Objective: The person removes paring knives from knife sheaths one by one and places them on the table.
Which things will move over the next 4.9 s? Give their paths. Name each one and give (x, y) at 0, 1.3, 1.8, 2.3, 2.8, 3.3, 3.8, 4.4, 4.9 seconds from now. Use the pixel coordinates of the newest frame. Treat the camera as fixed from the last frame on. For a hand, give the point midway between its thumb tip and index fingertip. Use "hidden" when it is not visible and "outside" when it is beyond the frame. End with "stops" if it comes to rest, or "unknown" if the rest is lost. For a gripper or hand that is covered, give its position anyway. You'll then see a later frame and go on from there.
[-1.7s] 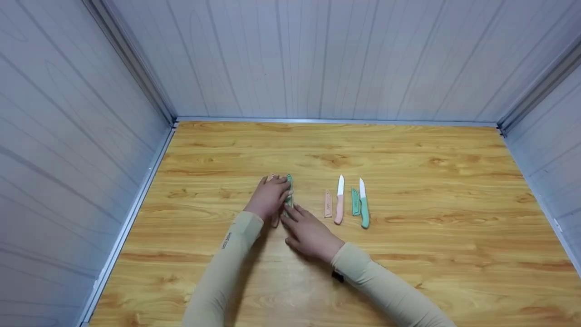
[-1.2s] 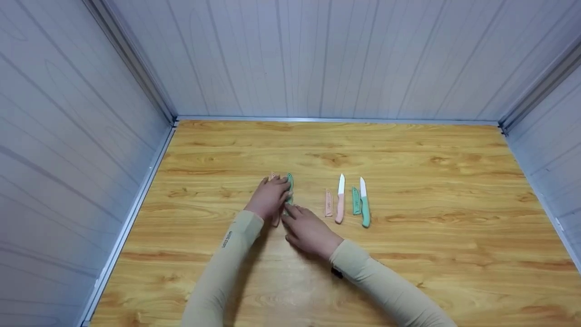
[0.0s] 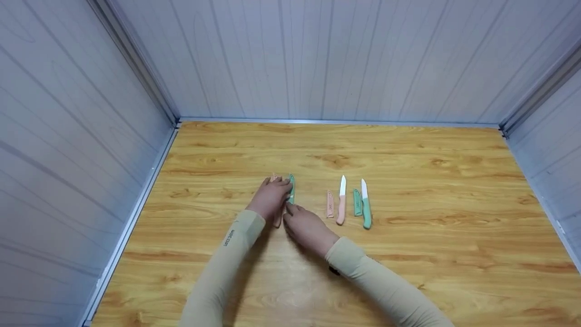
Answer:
green paring knife with white blade: (291, 203) (295, 202) (297, 201) (303, 198) (308, 198) (315, 199) (320, 202) (326, 208) (332, 214)
green knife sheath: (292, 186) (294, 185) (295, 185) (300, 183) (301, 183) (303, 184) (310, 194) (319, 208) (325, 215)
left hand: (289, 188) (288, 196) (285, 203) (291, 197) (300, 189) (306, 192) (310, 197) (318, 207) (324, 214)
right hand: (284, 216) (288, 216) (288, 215) (295, 212) (304, 212) (313, 215) (324, 219) (333, 221) (337, 227)

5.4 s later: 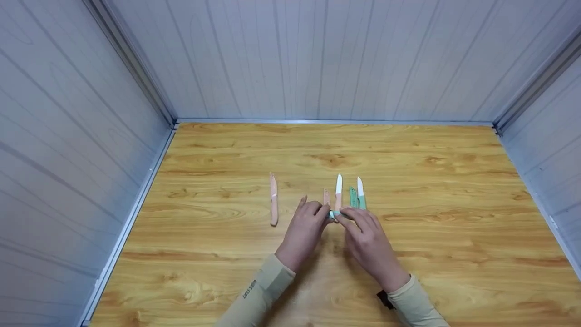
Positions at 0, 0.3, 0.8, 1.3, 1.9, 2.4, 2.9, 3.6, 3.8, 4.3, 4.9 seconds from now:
green paring knife with white blade: (335, 214) (338, 218) (343, 218) stops
right hand: (339, 221) (341, 220) (346, 217) (350, 216) stops

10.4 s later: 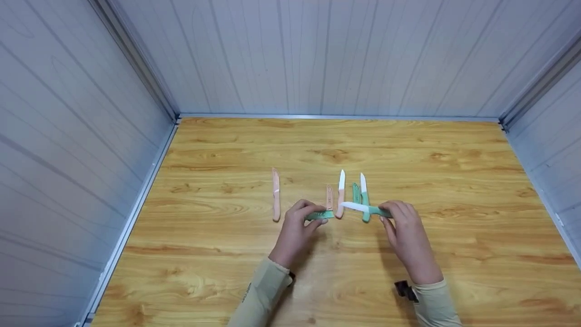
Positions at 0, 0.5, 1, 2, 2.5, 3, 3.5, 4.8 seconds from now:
green paring knife with white blade: (369, 209) (367, 210) (361, 215) (364, 212) (367, 212) (374, 214) (390, 205) (390, 195)
green knife sheath: (320, 215) (321, 212) (324, 213) (332, 219) (337, 221) (345, 222) (364, 211) (379, 197)
left hand: (324, 213) (324, 208) (323, 210) (330, 212) (335, 212) (343, 211) (359, 201) (375, 188)
right hand: (376, 211) (371, 212) (363, 217) (363, 216) (363, 213) (369, 215) (386, 205) (388, 194)

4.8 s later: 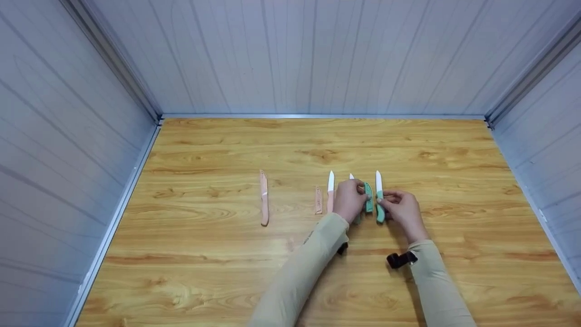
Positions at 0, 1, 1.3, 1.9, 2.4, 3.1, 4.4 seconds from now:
left hand: (364, 189) (364, 193) (365, 193) (365, 194) (364, 195) (364, 193) (359, 200)

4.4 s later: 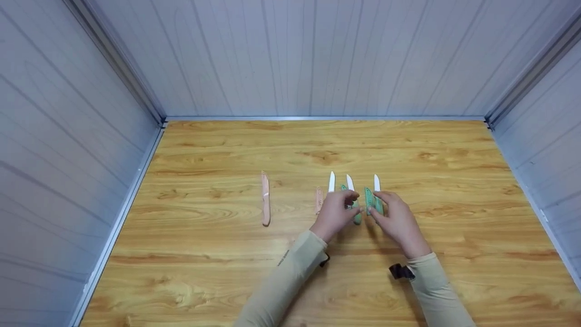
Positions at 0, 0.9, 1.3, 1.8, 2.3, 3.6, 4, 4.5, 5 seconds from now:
left hand: (359, 200) (315, 191) (293, 187) (274, 187) (264, 184) stops
right hand: (369, 199) (329, 200) (308, 205) (286, 214) (269, 221) unknown

